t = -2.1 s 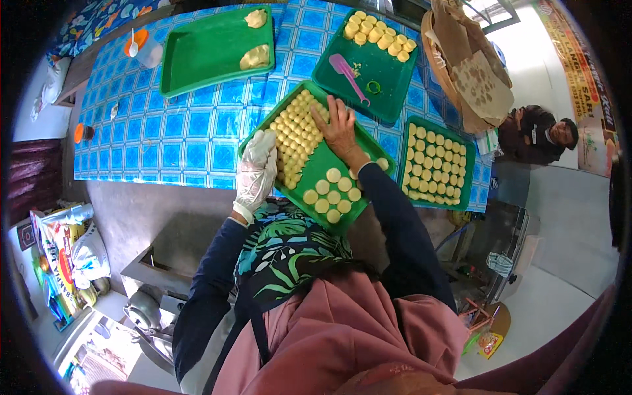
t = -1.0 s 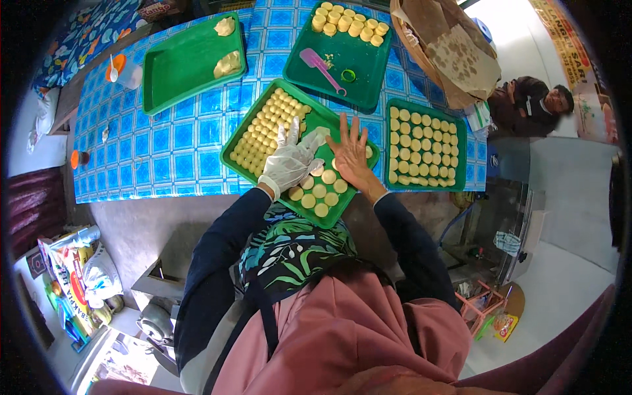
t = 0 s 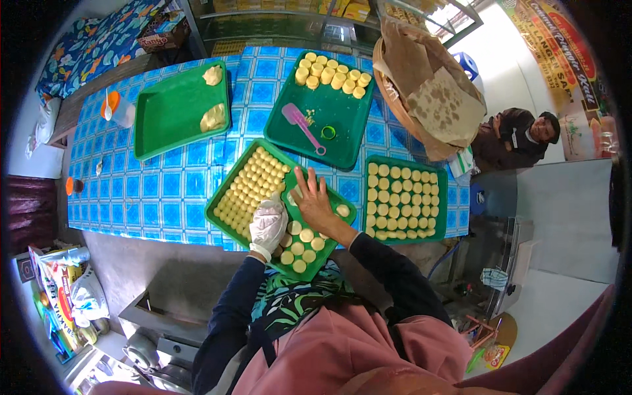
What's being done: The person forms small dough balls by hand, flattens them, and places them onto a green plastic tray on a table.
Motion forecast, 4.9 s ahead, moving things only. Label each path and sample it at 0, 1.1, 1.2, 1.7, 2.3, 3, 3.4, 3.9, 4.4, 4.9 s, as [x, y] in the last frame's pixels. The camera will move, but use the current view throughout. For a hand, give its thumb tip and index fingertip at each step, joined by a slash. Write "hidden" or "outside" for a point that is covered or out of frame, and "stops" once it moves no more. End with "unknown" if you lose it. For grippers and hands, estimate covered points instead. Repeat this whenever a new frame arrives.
yellow filling disc: [358, 93] [353, 93] [353, 96] [316, 185] [298, 193] [297, 191] [296, 192] [294, 193] [299, 200] [304, 208]
left hand: [282, 206]/[280, 200] [290, 204]/[283, 207] [290, 202]/[283, 205] [291, 198]/[289, 196] [291, 192]/[285, 191] [282, 193]/[280, 194] [294, 185]/[299, 187] [286, 199]/[286, 205] [288, 194]/[296, 188] [298, 205]/[288, 176]
right hand: [300, 201]/[296, 191] [350, 98]/[364, 74] [347, 104]/[359, 79] [311, 194]/[318, 166] [301, 199]/[299, 177] [295, 199]/[295, 187] [289, 198]/[291, 195] [292, 194]/[296, 188] [301, 202]/[298, 193] [309, 202]/[308, 201]

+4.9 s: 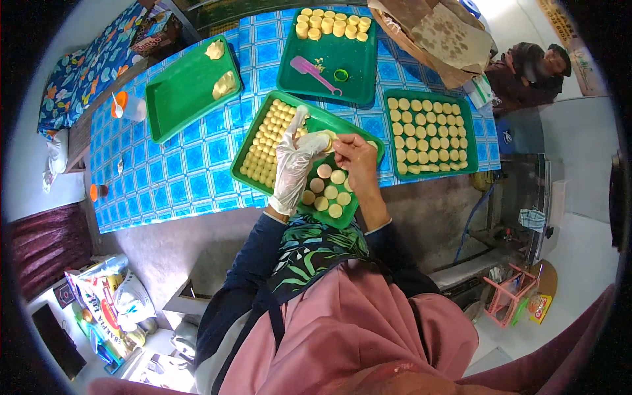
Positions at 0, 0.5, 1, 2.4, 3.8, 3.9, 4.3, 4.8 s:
pale dough wrapper: [328, 141] [320, 148] [330, 164] [330, 186] [335, 183] [333, 180] [332, 171] [328, 162]
yellow filling disc: [329, 140] [320, 146] [332, 161] [334, 185] hidden hidden hidden hidden
left hand: [323, 139]/[309, 117] [310, 152]/[317, 140] [323, 158]/[332, 146] [332, 182]/[347, 148] [335, 171]/[337, 152] [331, 169]/[334, 152] [321, 155]/[338, 155] [322, 162]/[328, 154]
right hand: [334, 141]/[333, 141] [326, 160]/[324, 150] [341, 158]/[338, 152] [342, 181]/[337, 176] [361, 174]/[336, 165] [374, 165]/[334, 160] [356, 142]/[325, 150] [338, 163]/[336, 154]

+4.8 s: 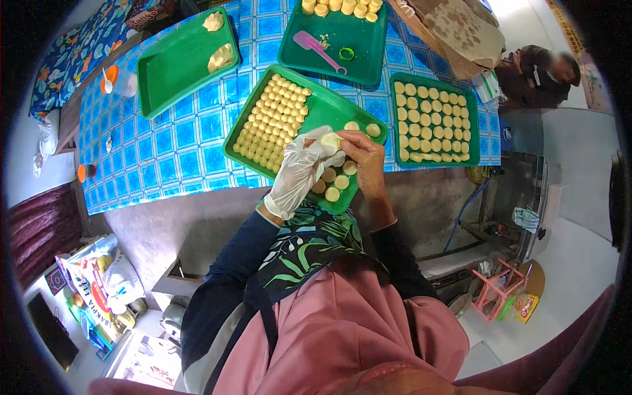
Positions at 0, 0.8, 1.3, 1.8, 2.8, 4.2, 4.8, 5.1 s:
left hand: [325, 142]/[332, 134] [329, 154]/[328, 136] [321, 138]/[330, 129] [328, 139]/[336, 127] [330, 147]/[330, 120] [330, 147]/[334, 131] [318, 136]/[328, 130] [324, 128]/[336, 126]

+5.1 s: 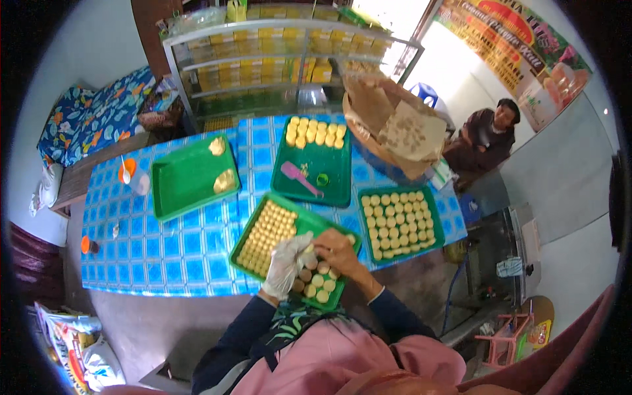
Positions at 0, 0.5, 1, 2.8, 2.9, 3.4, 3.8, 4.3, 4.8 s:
pale dough wrapper: [309, 248] [311, 232] [320, 238] [303, 247] [299, 248] [307, 253] [319, 244] [316, 247] [313, 256]
left hand: [307, 243]/[316, 241] [301, 231]/[308, 220] [316, 236]/[319, 222] [297, 237]/[307, 226] [281, 234]/[304, 225] [283, 238]/[313, 233] [274, 236]/[294, 225] [315, 249]/[316, 240] [298, 251]/[306, 245]
right hand: [315, 251]/[315, 246] [320, 245]/[312, 237] [330, 239]/[327, 231] [319, 259]/[309, 241] [303, 272]/[296, 253] [301, 262]/[305, 237] [324, 239]/[323, 228] [325, 242]/[315, 240] [310, 260]/[310, 244]

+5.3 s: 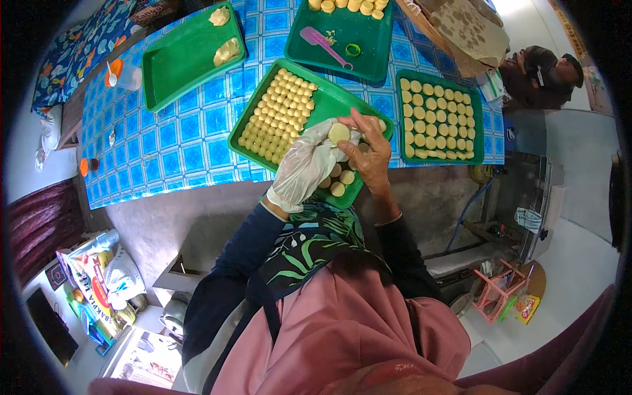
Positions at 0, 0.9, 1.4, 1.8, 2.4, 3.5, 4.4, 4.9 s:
left hand: [333, 134]/[346, 123] [335, 130]/[342, 116] [334, 132]/[348, 120] [319, 120]/[339, 115] [328, 134]/[341, 127] [336, 139]/[335, 125] [327, 128]/[336, 116] [332, 133]/[337, 121]
right hand: [334, 148]/[349, 111] [339, 140]/[369, 108] [341, 142]/[360, 116] [346, 141]/[361, 116] [352, 137]/[354, 120] [345, 142]/[360, 114] [343, 139]/[342, 128] [341, 145]/[343, 127]

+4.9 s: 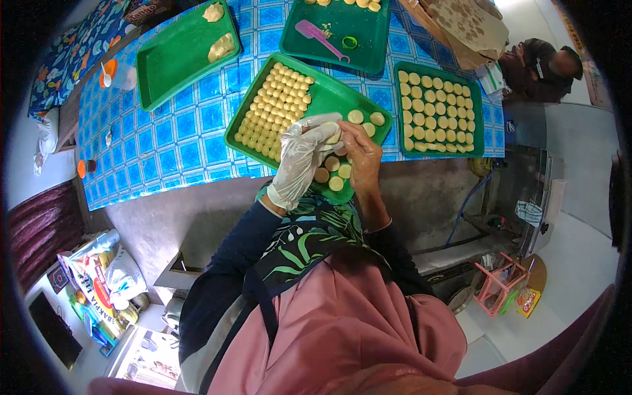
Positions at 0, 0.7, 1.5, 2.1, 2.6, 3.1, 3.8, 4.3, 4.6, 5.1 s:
pale dough wrapper: [332, 133] [335, 135] [349, 133] [334, 128] [342, 136] [329, 145] [330, 128] [335, 133] [323, 133] [323, 121]
left hand: [329, 127]/[334, 114] [329, 138]/[338, 126] [331, 134]/[340, 125] [329, 132]/[335, 120] [332, 130]/[340, 117] [326, 129]/[334, 121] [316, 121]/[330, 109] [322, 123]/[338, 113] [324, 128]/[325, 109] [322, 120]/[310, 103]
right hand: [339, 138]/[341, 120] [336, 148]/[341, 121] [344, 144]/[345, 129] [347, 137]/[343, 123] [353, 131]/[346, 120] [337, 140]/[333, 131] [352, 129]/[366, 99] [325, 148]/[340, 115] [325, 141]/[337, 120] [325, 130]/[333, 104]

